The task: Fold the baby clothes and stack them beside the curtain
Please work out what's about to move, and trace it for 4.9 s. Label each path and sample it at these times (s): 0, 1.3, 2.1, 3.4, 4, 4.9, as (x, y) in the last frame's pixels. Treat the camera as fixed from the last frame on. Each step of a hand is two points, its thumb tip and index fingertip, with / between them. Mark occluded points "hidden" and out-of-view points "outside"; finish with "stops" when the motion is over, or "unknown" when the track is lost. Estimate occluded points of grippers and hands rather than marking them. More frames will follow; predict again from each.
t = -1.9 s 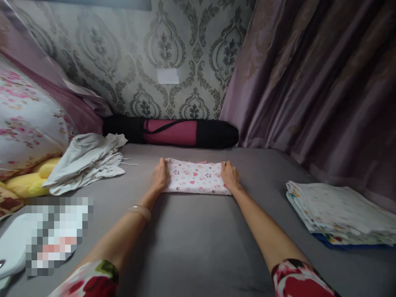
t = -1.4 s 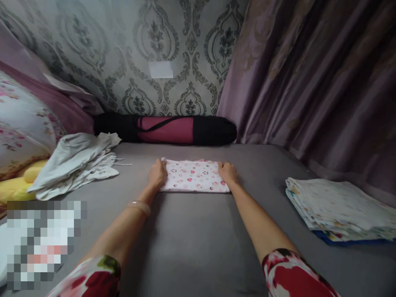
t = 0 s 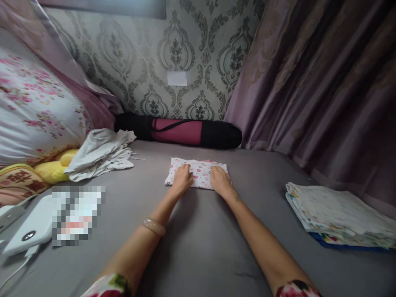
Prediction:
left hand: (189, 173)/(190, 168) (179, 171)/(176, 165) (172, 173)/(170, 167) (195, 171)/(196, 165) (190, 167)/(186, 162) (180, 167)/(173, 163)
right hand: (213, 172)/(211, 170) (218, 174)/(222, 167) (217, 172)/(219, 165) (198, 171)/(198, 164) (203, 170)/(206, 163) (217, 170)/(221, 164)

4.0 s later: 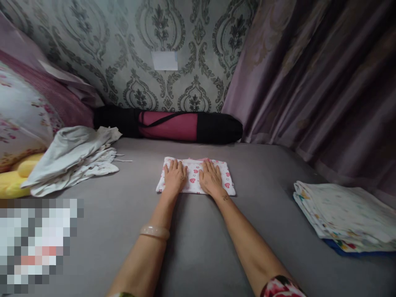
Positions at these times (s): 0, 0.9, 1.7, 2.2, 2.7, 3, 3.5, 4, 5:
left hand: (185, 167)/(181, 161) (174, 167)/(166, 163) unknown
right hand: (201, 171)/(204, 162) (217, 169)/(221, 162) (212, 170)/(215, 163) (198, 170)/(202, 161) (186, 169)/(191, 160) (181, 167)/(186, 160) (169, 167)/(173, 159) (163, 167)/(167, 159) (181, 174)/(185, 165)

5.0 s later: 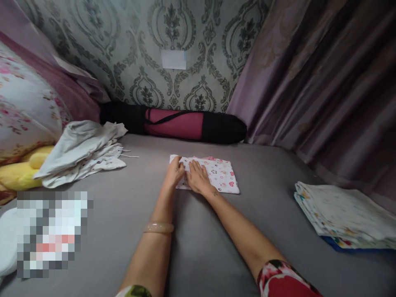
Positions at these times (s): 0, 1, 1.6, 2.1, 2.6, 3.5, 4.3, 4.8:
white and pink patterned baby shirt: (202, 174) (198, 173) (199, 173) (201, 173) (204, 176) (212, 168) (203, 199) (201, 198)
left hand: (181, 162)/(184, 157) (184, 162)/(187, 160) (184, 163)/(186, 160) (193, 165)/(193, 161) (182, 168)/(184, 167) (163, 168)/(176, 161) (173, 201)/(184, 194) (198, 190)/(198, 181)
right hand: (187, 171)/(190, 163) (221, 164)/(220, 160) (223, 165)/(222, 161) (223, 164)/(222, 161) (230, 174)/(226, 171) (253, 176)/(244, 169) (228, 200)/(217, 193) (201, 194)/(199, 180)

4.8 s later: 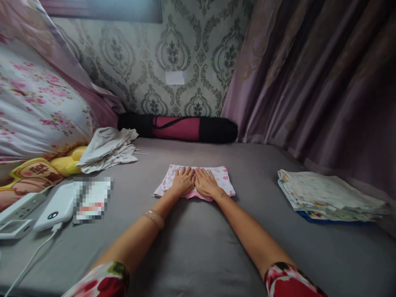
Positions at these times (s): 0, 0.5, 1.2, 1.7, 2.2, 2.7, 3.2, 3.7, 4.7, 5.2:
left hand: (194, 177)/(195, 171) (194, 176)/(193, 170) (184, 177)/(181, 169) (183, 177)/(177, 171) (181, 180)/(179, 176) (180, 181)/(178, 175) (179, 181)/(178, 174) (175, 179)/(175, 173) (160, 176)/(165, 172) (160, 176)/(164, 171)
right hand: (196, 179)/(196, 171) (199, 176)/(204, 169) (215, 178)/(216, 172) (216, 176)/(216, 169) (213, 176)/(217, 170) (207, 176)/(210, 170) (197, 177)/(200, 170) (188, 176)/(193, 170) (176, 175)/(181, 168) (168, 174)/(173, 167)

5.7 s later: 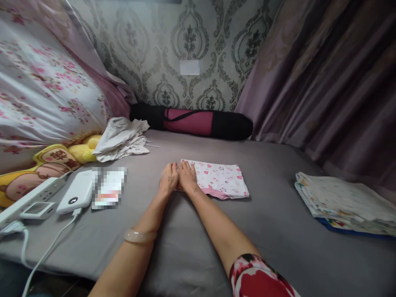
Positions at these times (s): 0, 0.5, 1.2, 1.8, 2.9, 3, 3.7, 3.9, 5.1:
left hand: (175, 164)/(178, 167) (188, 168)/(187, 162) (209, 172)/(209, 165) (209, 173)/(209, 166) (205, 173)/(199, 166) (203, 172)/(197, 165) (194, 169)/(185, 163) (194, 169)/(186, 163) (186, 175)/(180, 179)
right hand: (177, 172)/(179, 163) (202, 173)/(202, 165) (214, 173)/(213, 165) (213, 174)/(212, 166) (221, 174)/(224, 167) (223, 174)/(226, 166) (229, 174)/(233, 168) (228, 174)/(233, 168) (237, 177)/(236, 178)

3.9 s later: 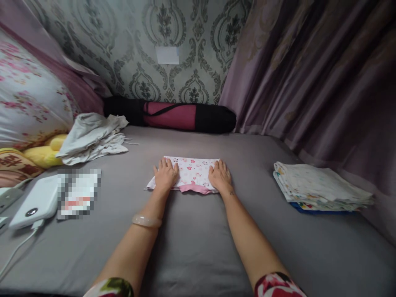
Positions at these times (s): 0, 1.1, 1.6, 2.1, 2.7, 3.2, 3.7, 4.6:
white and pink patterned baby shirt: (190, 174) (192, 176) (190, 175) (252, 170) (328, 171) (324, 179) (318, 179) (334, 183)
left hand: (176, 165)/(169, 160) (168, 171)/(162, 177) (169, 165)/(165, 169) (229, 155)/(229, 154) (303, 161)/(302, 157) (299, 176)/(294, 170) (293, 178)/(288, 173) (210, 167)/(212, 165)
right hand: (212, 167)/(217, 161) (220, 170)/(219, 171) (217, 178)/(216, 172) (282, 172)/(277, 165) (360, 168)/(360, 164) (370, 175)/(376, 169) (364, 187)/(365, 185) (277, 170)/(280, 165)

